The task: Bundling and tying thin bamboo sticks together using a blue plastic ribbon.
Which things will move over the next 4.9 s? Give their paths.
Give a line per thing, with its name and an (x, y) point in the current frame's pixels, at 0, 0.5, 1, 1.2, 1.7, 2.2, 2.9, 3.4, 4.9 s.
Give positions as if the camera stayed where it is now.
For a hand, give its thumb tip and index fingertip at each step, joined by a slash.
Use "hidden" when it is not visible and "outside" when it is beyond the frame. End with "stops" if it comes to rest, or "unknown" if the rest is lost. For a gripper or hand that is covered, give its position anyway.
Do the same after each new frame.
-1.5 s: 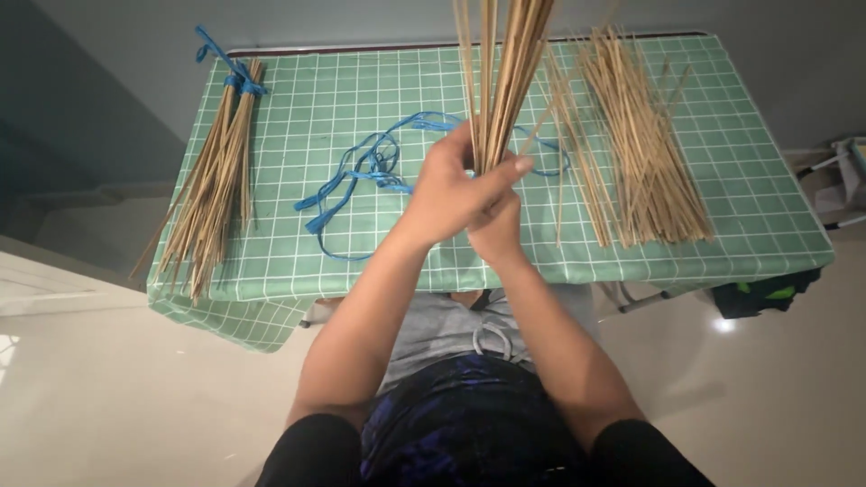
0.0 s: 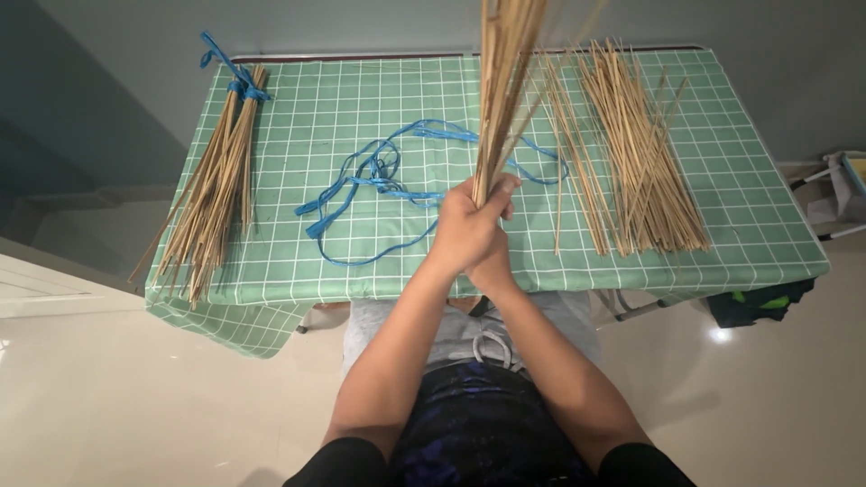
bundle of thin bamboo sticks: (498, 101) (498, 98) (522, 104) (511, 94) (536, 96) (529, 101) (426, 142) (448, 149) (450, 146)
left hand: (506, 184)/(514, 188) (505, 177)/(513, 179) (513, 194)/(512, 209) (509, 200)/(507, 207) (512, 194)/(505, 206) (503, 204)/(498, 216) (473, 203)/(484, 213) (482, 218)/(495, 228) (480, 205)/(499, 217)
right hand: (446, 238)/(458, 193) (449, 245)/(456, 187) (483, 149)/(517, 75) (448, 158)/(476, 85) (492, 101)/(472, 106) (467, 121)/(474, 114) (558, 208)/(598, 183) (603, 209)/(611, 195) (606, 147)/(583, 158)

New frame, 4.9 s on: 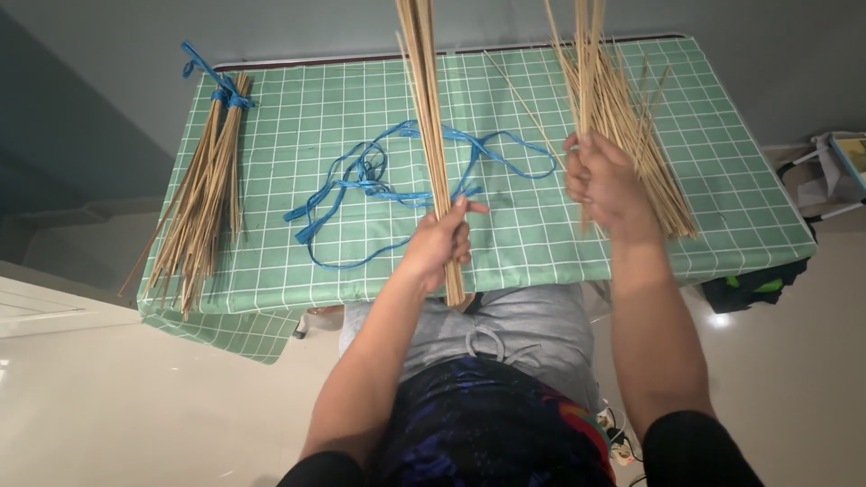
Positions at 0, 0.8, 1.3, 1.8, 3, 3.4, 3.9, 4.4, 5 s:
bundle of thin bamboo sticks: (432, 142) (469, 122) (455, 128) (500, 127) (497, 128) (489, 122) (436, 149) (449, 155) (436, 159)
left hand: (464, 199)/(485, 211) (489, 168)/(498, 190) (484, 209)/(476, 224) (483, 224)/(506, 231) (493, 202)/(484, 193) (493, 202)/(487, 191) (474, 216)/(483, 221) (485, 237)/(489, 238) (476, 222)/(485, 238)
right hand: (586, 136)/(565, 148) (502, 145)/(488, 171) (473, 168)/(468, 176) (468, 160)/(486, 49) (434, 166)/(442, 151) (439, 166)/(446, 145) (608, 188)/(633, 180) (635, 202)/(638, 193) (675, 180)/(658, 169)

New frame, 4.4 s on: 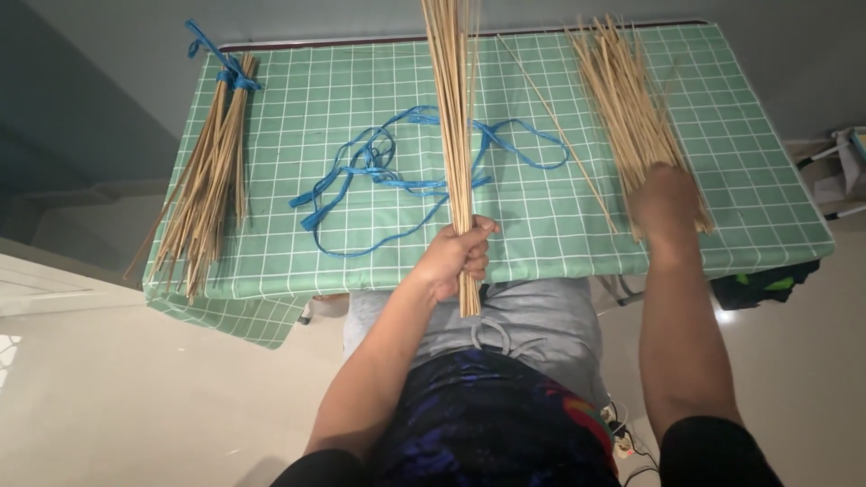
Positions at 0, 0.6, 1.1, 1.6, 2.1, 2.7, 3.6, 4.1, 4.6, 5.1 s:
bundle of thin bamboo sticks: (457, 142) (443, 145) (457, 137) (435, 137) (469, 133) (480, 135) (505, 117) (517, 121) (522, 124) (530, 121)
left hand: (492, 228)/(496, 229) (483, 212)/(492, 229) (494, 186)/(502, 202) (466, 210)/(473, 229) (484, 196)/(481, 236) (511, 192)/(505, 232) (501, 218)/(495, 205) (504, 220)/(494, 200) (498, 218)/(491, 205) (498, 210)/(491, 209)
right hand: (647, 194)/(650, 186) (690, 172)/(673, 161) (507, 202)/(509, 191) (454, 222)/(452, 223) (477, 217)/(476, 204) (478, 215)/(476, 163) (441, 161)/(458, 146) (444, 162)/(470, 118) (426, 190)/(446, 139) (453, 152)/(463, 134)

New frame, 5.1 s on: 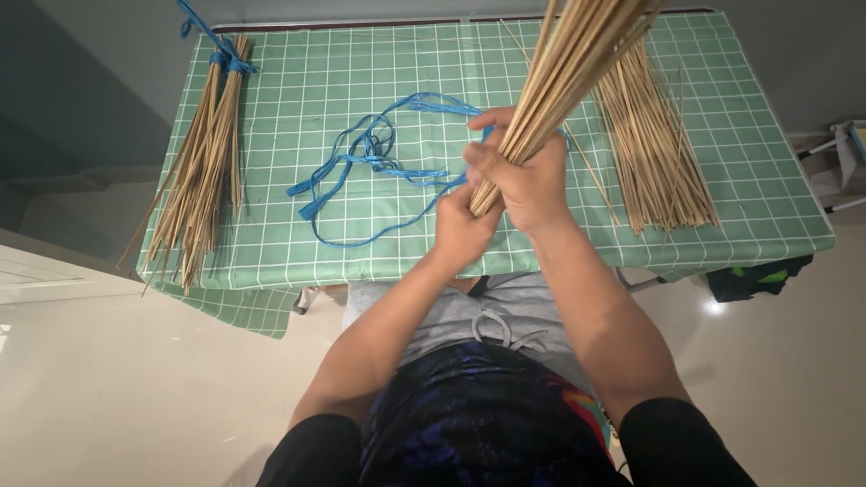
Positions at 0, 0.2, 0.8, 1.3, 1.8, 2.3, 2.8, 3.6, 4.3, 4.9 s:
bundle of thin bamboo sticks: (539, 111) (526, 107) (530, 104) (500, 109) (354, 114) (292, 122) (252, 159) (315, 304) (331, 313) (354, 271)
blue plastic ribbon: (387, 165) (387, 165) (387, 165) (387, 165) (387, 165) (387, 165) (387, 165) (387, 165) (392, 164) (527, 54)
left hand: (502, 202)/(494, 201) (500, 201)/(498, 194) (498, 211)/(496, 212) (513, 198)/(503, 222) (431, 152)/(442, 203) (457, 177)/(500, 217) (455, 215)/(413, 187) (466, 291)/(451, 275) (370, 226)/(372, 251) (396, 177)/(383, 202)
right hand: (460, 143)/(471, 123) (453, 154)/(472, 105) (460, 134)/(461, 130) (503, 115)/(491, 73) (520, 206)/(514, 206) (468, 255)/(469, 222) (452, 255)/(457, 250) (476, 266)/(481, 265) (437, 186)/(438, 185) (552, 54)/(515, 35)

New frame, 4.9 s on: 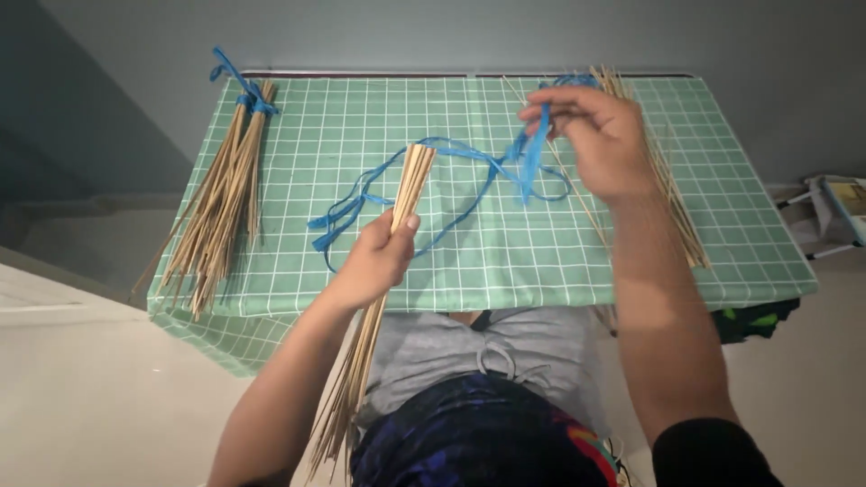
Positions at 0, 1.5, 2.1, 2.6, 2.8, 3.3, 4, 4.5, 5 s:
bundle of thin bamboo sticks: (371, 304) (172, 249) (245, 245) (413, 248) (415, 247) (426, 267) (428, 272) (439, 283) (371, 284)
blue plastic ribbon: (541, 119) (459, 246) (390, 295) (483, 312) (529, 303) (567, 257) (546, 245) (545, 257) (525, 257)
left hand: (415, 217)/(402, 239) (125, 164)/(113, 105) (231, 114)/(267, 141) (462, 181)/(464, 208) (466, 182)/(474, 197) (493, 228)/(490, 251) (477, 208)/(484, 257) (495, 226)/(503, 275) (479, 241)/(490, 214)
right hand: (559, 117)/(527, 101) (650, 303)/(638, 294) (675, 335)/(683, 285) (455, 255)/(453, 216) (490, 230)/(478, 222) (531, 189)/(548, 155) (495, 256)/(524, 198) (492, 249)/(497, 239) (520, 272)/(511, 269)

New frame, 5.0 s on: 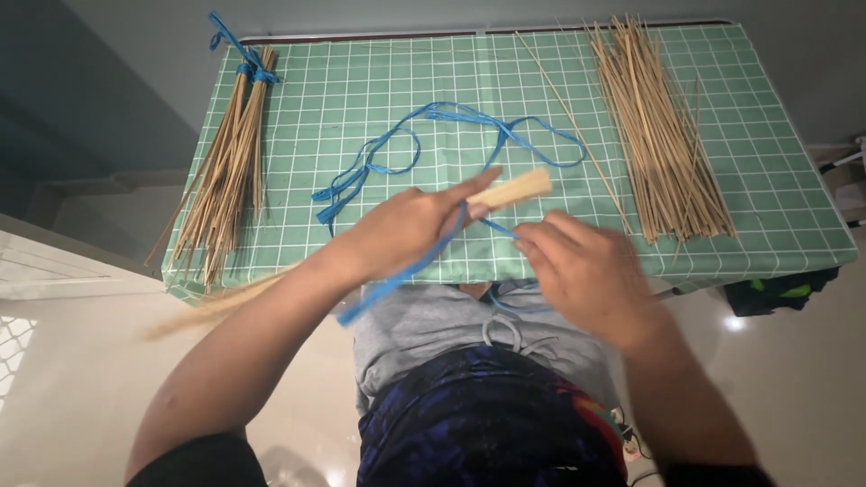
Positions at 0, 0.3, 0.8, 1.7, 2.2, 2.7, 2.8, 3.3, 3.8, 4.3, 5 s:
bundle of thin bamboo sticks: (365, 254) (335, 257) (364, 274) (362, 271) (339, 261) (346, 281) (326, 286) (294, 277) (286, 280) (306, 290) (286, 291)
blue plastic ribbon: (474, 219) (497, 271) (486, 234) (487, 228) (513, 285) (489, 234) (490, 236) (486, 242) (481, 238) (486, 243) (490, 247)
left hand: (476, 208)/(490, 179) (496, 282)/(477, 262) (471, 242)/(478, 196) (482, 236)/(470, 202) (498, 295)/(482, 266) (479, 246)/(464, 233) (474, 245)/(458, 238) (461, 245)/(446, 244) (465, 244)/(443, 239) (467, 250)/(458, 248) (461, 259)/(458, 234)
right hand: (520, 240)/(512, 238) (512, 244)/(529, 245) (492, 251)/(487, 268) (492, 264)/(488, 278) (517, 242)/(523, 253) (503, 279)/(503, 280) (508, 269)/(504, 262) (494, 285)/(489, 261) (499, 269)/(503, 269) (514, 254)/(503, 250) (533, 246)/(534, 253)

